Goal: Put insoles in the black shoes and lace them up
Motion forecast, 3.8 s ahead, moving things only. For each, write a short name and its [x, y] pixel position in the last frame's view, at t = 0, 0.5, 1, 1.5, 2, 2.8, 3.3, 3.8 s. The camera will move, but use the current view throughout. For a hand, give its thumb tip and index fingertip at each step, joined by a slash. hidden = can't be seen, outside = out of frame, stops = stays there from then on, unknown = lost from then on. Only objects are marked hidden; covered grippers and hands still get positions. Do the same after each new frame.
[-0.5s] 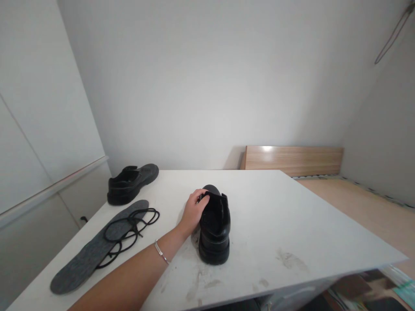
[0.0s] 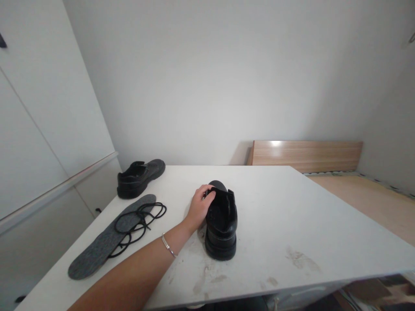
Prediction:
gray insole: hidden hidden [254, 204] [238, 225] [244, 221] [226, 218] [230, 224] [226, 226]
left hand: [214, 192]/[217, 191] [213, 188]/[214, 191] [207, 183]/[209, 191] [205, 184]/[207, 192] [205, 184]/[207, 193] [205, 184]/[205, 194] stops

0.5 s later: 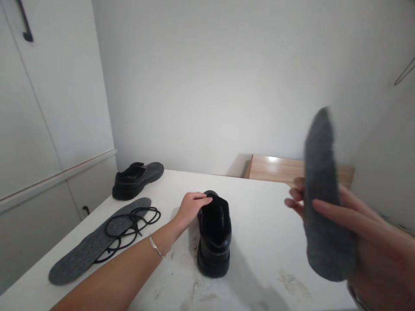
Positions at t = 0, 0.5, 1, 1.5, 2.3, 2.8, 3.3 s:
gray insole: hidden [252, 220] [234, 241] [240, 237] [223, 232] [226, 238] [221, 240]
left hand: [212, 198]/[212, 202] [207, 193]/[207, 201] [205, 194]/[205, 202] [204, 194]/[205, 203] [204, 194]/[203, 204] stops

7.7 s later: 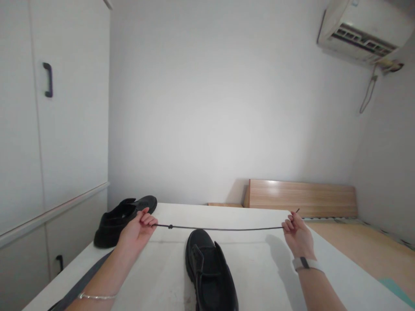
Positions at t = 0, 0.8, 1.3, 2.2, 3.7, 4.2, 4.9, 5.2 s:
black shoelace: [214, 229] [197, 247] [220, 236] [212, 241] [210, 240] [211, 237] [208, 226] [208, 232]
left hand: [145, 211]/[146, 210] [166, 207]/[169, 207] [190, 223]/[178, 249] [200, 238]/[201, 242] [201, 238]/[199, 238] [199, 237]/[197, 237] [182, 228]/[184, 227] [177, 224]/[180, 222]
right hand: [292, 213]/[293, 214] [188, 256]/[180, 248] [204, 236]/[204, 231] [207, 239]/[205, 238] [205, 240]/[202, 240] [207, 239]/[204, 234] [251, 205]/[249, 206] [250, 206]/[243, 209]

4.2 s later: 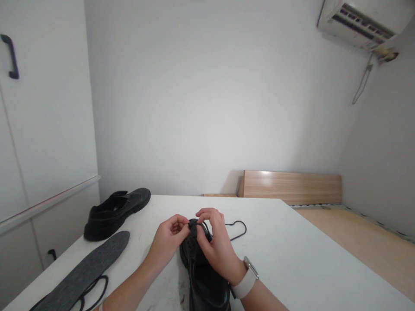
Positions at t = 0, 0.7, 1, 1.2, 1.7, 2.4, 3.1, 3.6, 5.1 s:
black shoelace: [204, 226] [200, 216] [201, 222] [199, 221] [212, 222] [199, 226] stops
left hand: [192, 227]/[189, 227] [175, 219]/[176, 218] [169, 216]/[172, 213] [160, 206]/[163, 203] [131, 203]/[131, 200] [159, 204]/[158, 202] [184, 235]/[185, 235] [184, 238]/[183, 241] [185, 232]/[190, 238]
right hand: [200, 229]/[196, 224] [244, 195]/[242, 195] [242, 195]/[236, 199] [255, 200]/[251, 199] [313, 224]/[314, 219] [237, 218]/[229, 209] [225, 242]/[218, 240] [216, 229]/[217, 233] [219, 235]/[215, 236]

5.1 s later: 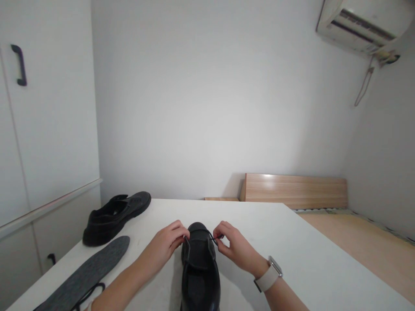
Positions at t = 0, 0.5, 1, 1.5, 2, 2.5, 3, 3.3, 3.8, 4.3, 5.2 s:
black leather shoe: [200, 268] [200, 268] [199, 269] [202, 282] [203, 290] [203, 290] [203, 290] [203, 290] [203, 287] [203, 274] [203, 265]
black shoelace: [200, 232] [202, 233] [199, 236] [199, 235] [206, 225] [197, 231] [206, 223] [209, 222] [209, 195] [197, 183] [224, 200]
left hand: [185, 238]/[191, 244] [192, 237]/[197, 241] [184, 244]/[193, 242] [190, 238]/[194, 243] [206, 218]/[205, 217] [197, 216]/[198, 216] [203, 201]/[203, 200] [209, 213]/[208, 213] [198, 230]/[210, 241] [213, 239]/[208, 229] [237, 162]/[241, 173]
right hand: [220, 241]/[216, 242] [217, 242]/[212, 242] [206, 252]/[203, 244] [211, 237]/[204, 239] [204, 219]/[206, 216] [208, 222]/[205, 222] [218, 214]/[216, 216] [220, 198]/[219, 197] [216, 138]/[216, 134] [201, 122]/[200, 116] [238, 150]/[246, 147]

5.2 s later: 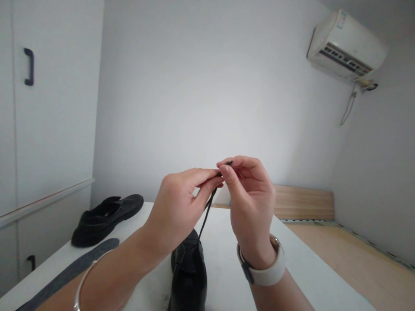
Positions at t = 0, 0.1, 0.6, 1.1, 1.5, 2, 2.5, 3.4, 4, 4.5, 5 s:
black leather shoe: [189, 273] [189, 273] [189, 273] [189, 273] [189, 273] [189, 273] [188, 269] [186, 283] stops
black shoelace: [207, 207] [207, 205] [190, 239] [191, 240] [191, 245] [191, 245] [191, 248] [191, 231] [193, 229] [193, 229] [188, 242]
left hand: [221, 177]/[224, 186] [220, 177]/[225, 184] [111, 184]/[114, 190] [169, 224]/[171, 226] [177, 244]/[181, 248] [180, 244]/[182, 247] [190, 249]/[188, 235] [188, 205]/[189, 210] [204, 192]/[203, 194] [199, 197]/[198, 189] [137, 216]/[138, 213]
right hand: [222, 167]/[227, 166] [225, 175]/[232, 173] [274, 217]/[273, 221] [212, 232]/[211, 234] [207, 247]/[204, 249] [206, 246]/[201, 251] [196, 259]/[196, 245] [200, 215]/[201, 218] [200, 192]/[202, 193] [212, 197]/[210, 200] [255, 221]/[256, 229]

